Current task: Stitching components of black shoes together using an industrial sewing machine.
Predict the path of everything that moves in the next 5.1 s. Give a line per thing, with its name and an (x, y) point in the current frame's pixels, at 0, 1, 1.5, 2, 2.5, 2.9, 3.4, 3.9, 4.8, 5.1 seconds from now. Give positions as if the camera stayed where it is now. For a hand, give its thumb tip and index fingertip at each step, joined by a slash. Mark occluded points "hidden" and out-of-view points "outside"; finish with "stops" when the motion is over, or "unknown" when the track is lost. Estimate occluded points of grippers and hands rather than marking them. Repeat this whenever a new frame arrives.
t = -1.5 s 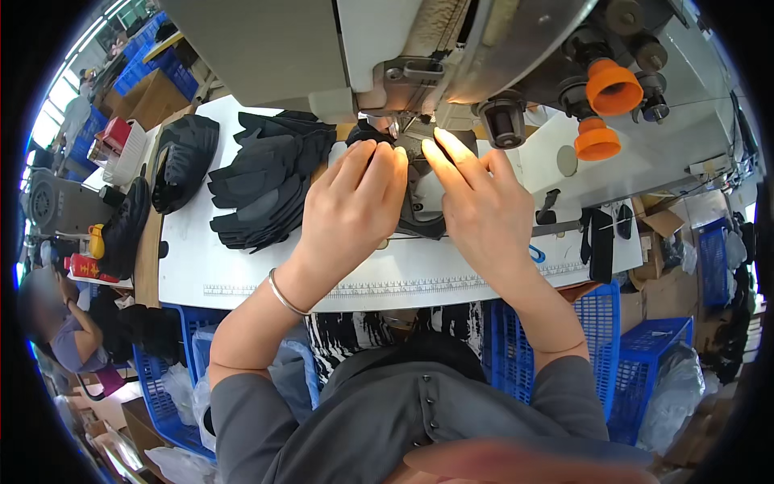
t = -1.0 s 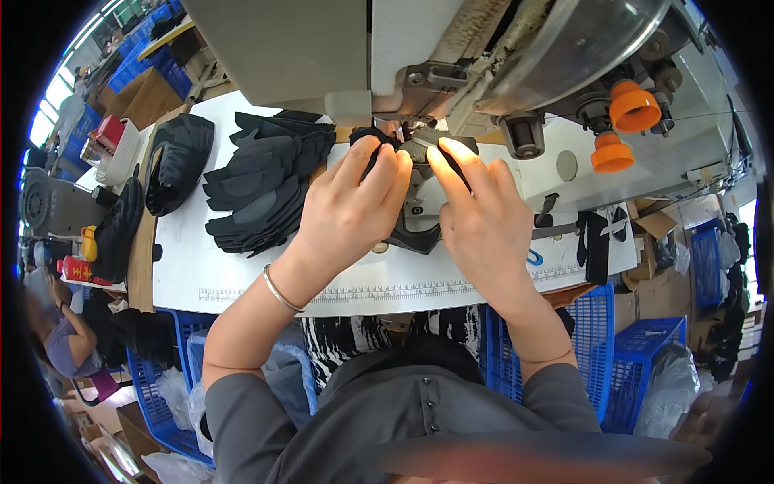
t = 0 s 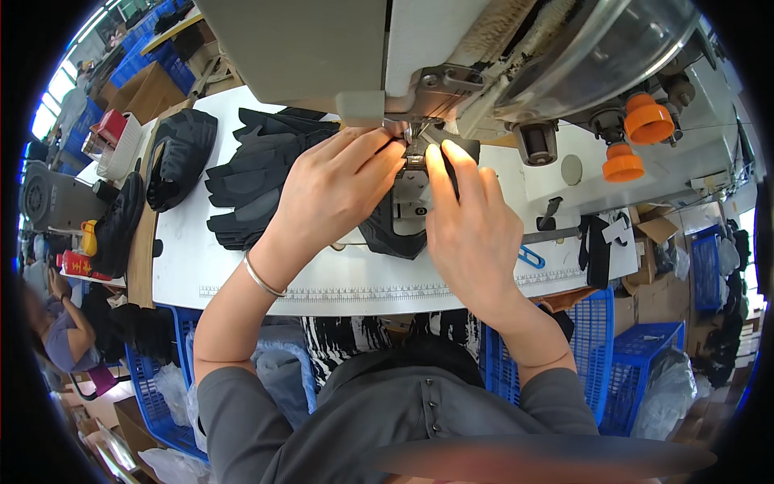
black shoe upper with stitched overlay: (393, 206) (395, 205) (417, 185) (417, 183) (415, 184) (419, 182) (420, 181) (404, 182) (415, 187) (415, 187)
left hand: (383, 171)/(394, 151) (365, 154)/(368, 133) (365, 167)/(375, 147) (377, 177)/(392, 155) (380, 179)/(391, 158) (381, 179)/(390, 157) (372, 172)/(385, 149) (321, 128)/(346, 102) (383, 187)/(402, 161) (384, 184)/(401, 161)
right hand: (449, 206)/(436, 157) (454, 190)/(433, 148) (461, 149)/(457, 139) (457, 141)/(467, 138) (452, 141)/(463, 136) (451, 141)/(462, 140) (452, 138)/(455, 132) (431, 207)/(423, 167) (438, 177)/(431, 143) (437, 175)/(431, 143)

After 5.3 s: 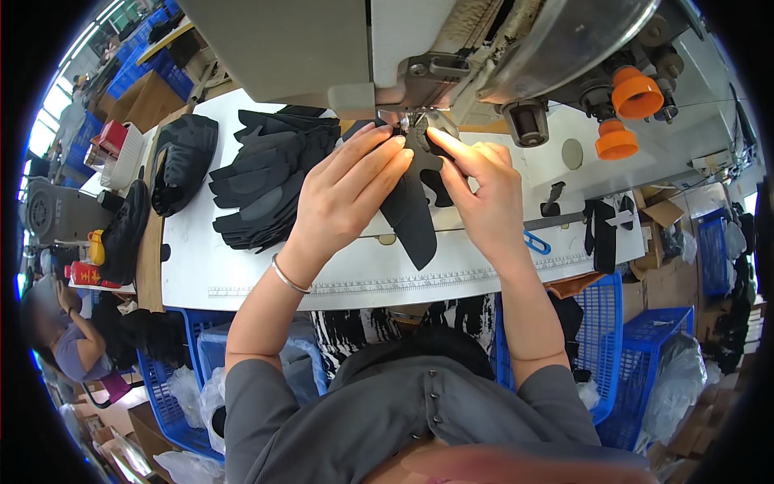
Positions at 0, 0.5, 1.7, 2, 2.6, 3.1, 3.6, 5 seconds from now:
black shoe upper with stitched overlay: (417, 178) (417, 177) (433, 177) (425, 175) (418, 175) (411, 174) (422, 150) (415, 145)
left hand: (385, 176)/(401, 153) (395, 181)/(411, 154) (400, 179)/(415, 162) (390, 173)/(407, 156) (385, 179)/(399, 157) (383, 184)/(400, 158) (393, 182)/(403, 149) (389, 177)/(408, 147)
right hand: (436, 165)/(429, 133) (435, 164)/(425, 129) (445, 185)/(432, 137) (432, 185)/(427, 139) (424, 184)/(428, 143) (424, 181)/(429, 138) (416, 185)/(426, 137) (406, 185)/(426, 134)

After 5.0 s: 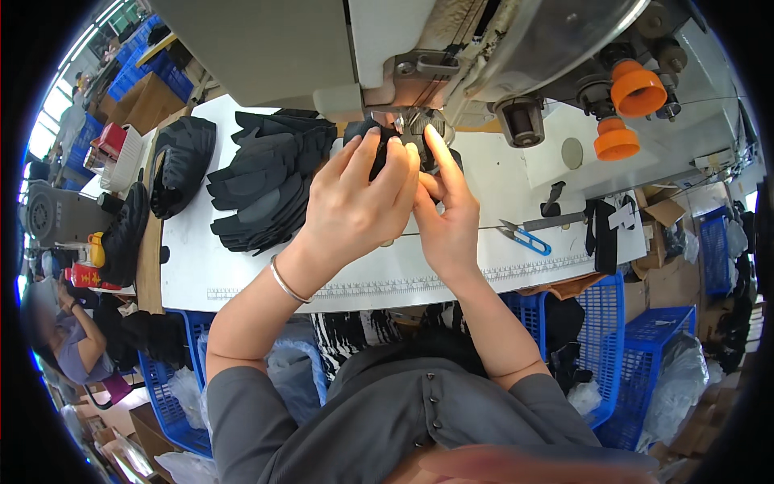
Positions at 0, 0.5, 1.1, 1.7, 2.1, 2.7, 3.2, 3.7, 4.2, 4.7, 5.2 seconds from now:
black shoe upper with stitched overlay: (411, 145) (412, 149) (406, 150) (411, 171) (411, 173) (408, 178) (408, 182) (392, 177) (401, 174) (417, 174) (421, 174)
left hand: (386, 178)/(404, 147) (407, 175)/(401, 155) (398, 177)/(402, 156) (384, 171)/(396, 143) (383, 163)/(391, 142) (385, 150)/(386, 137) (386, 151)/(385, 134) (349, 125)/(357, 119) (354, 162)/(375, 135) (377, 169)/(386, 146) (380, 171)/(388, 150)
right hand: (403, 186)/(423, 134) (443, 161)/(432, 128) (444, 167)/(432, 130) (454, 179)/(427, 133) (457, 175)/(424, 133) (458, 165)/(425, 126) (456, 169)/(424, 128) (444, 176)/(429, 137) (428, 167)/(417, 146) (434, 158)/(420, 138) (435, 164)/(425, 141)

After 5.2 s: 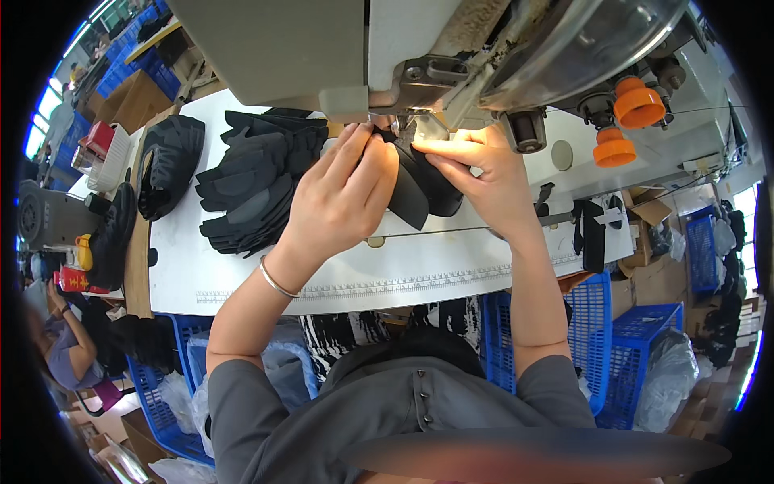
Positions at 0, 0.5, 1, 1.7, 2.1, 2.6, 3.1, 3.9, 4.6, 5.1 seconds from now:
black shoe upper with stitched overlay: (414, 175) (414, 172) (405, 168) (417, 160) (419, 154) (418, 155) (417, 155) (418, 156) (421, 167) (414, 171)
left hand: (373, 173)/(381, 151) (375, 166)/(381, 146) (379, 193)/(390, 157) (415, 190)/(408, 157) (423, 184)/(419, 161) (426, 188)/(416, 160) (425, 185)/(414, 153) (399, 185)/(406, 154) (391, 181)/(398, 152) (377, 172)/(388, 140)
right hand: (428, 166)/(418, 143) (429, 158)/(415, 135) (429, 171)/(417, 143) (445, 151)/(428, 132) (458, 139)/(458, 138) (453, 139)/(469, 138) (469, 136)/(466, 120) (463, 163)/(446, 144) (444, 195)/(440, 164) (432, 205)/(427, 165)

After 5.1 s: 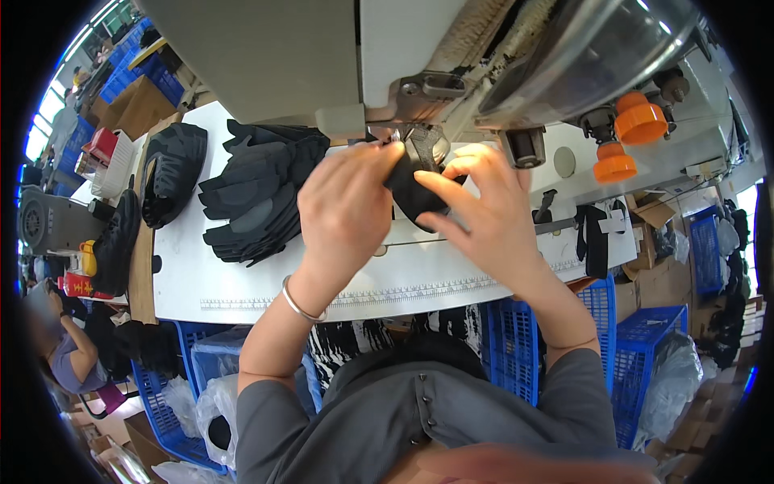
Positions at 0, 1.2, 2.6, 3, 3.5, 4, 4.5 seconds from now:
black shoe upper with stitched overlay: (415, 181) (413, 186) (413, 191) (416, 192) (418, 192) (422, 178) (420, 161)
left hand: (378, 183)/(388, 151) (387, 183)/(392, 161) (377, 180)/(385, 159) (375, 177)/(387, 161) (367, 175)/(378, 159) (367, 175)/(380, 147) (375, 166)/(387, 152)
right hand: (433, 215)/(428, 175) (421, 215)/(410, 193) (429, 205)/(422, 198) (430, 200)/(422, 193) (428, 182)/(420, 177) (431, 184)/(441, 149) (450, 197)/(428, 156)

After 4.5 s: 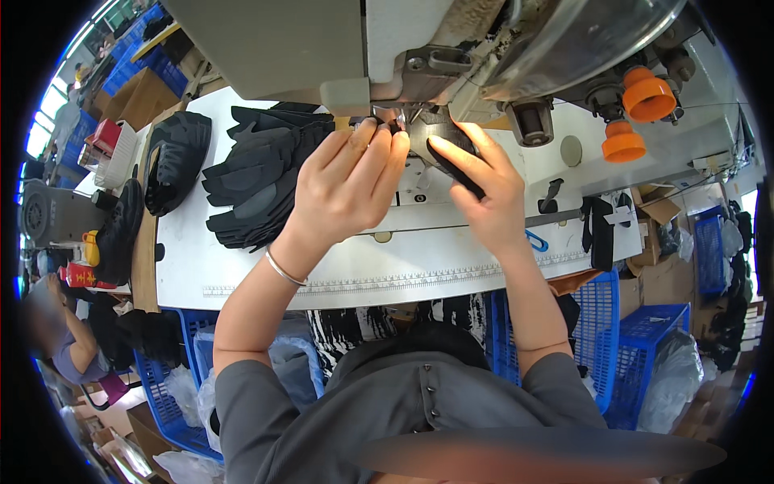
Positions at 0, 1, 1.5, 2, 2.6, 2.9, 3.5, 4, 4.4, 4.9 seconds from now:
black shoe upper with stitched overlay: (426, 145) (423, 119) (382, 104) (275, 203) (283, 238) (266, 273) (171, 173) (177, 155) stops
black shoe upper with opening: hidden hidden hidden hidden hidden hidden (559, 318) (559, 318) (558, 318) (477, 232)
left hand: (381, 149)/(393, 136) (376, 156)/(389, 134) (304, 106)/(335, 94) (277, 235)/(265, 204) (271, 263)/(269, 232) (274, 279)/(258, 262) (166, 234)/(168, 215) (162, 186)/(149, 171) (271, 198)/(265, 177) (277, 199)/(274, 172)
right hand: (456, 182)/(434, 141) (475, 134)/(439, 106) (459, 122)/(439, 99) (322, 187)/(309, 158) (245, 210)/(276, 210) (285, 307)/(282, 279) (506, 317)/(502, 309) (530, 327)/(550, 301) (572, 323)/(580, 311) (492, 228)/(478, 206)

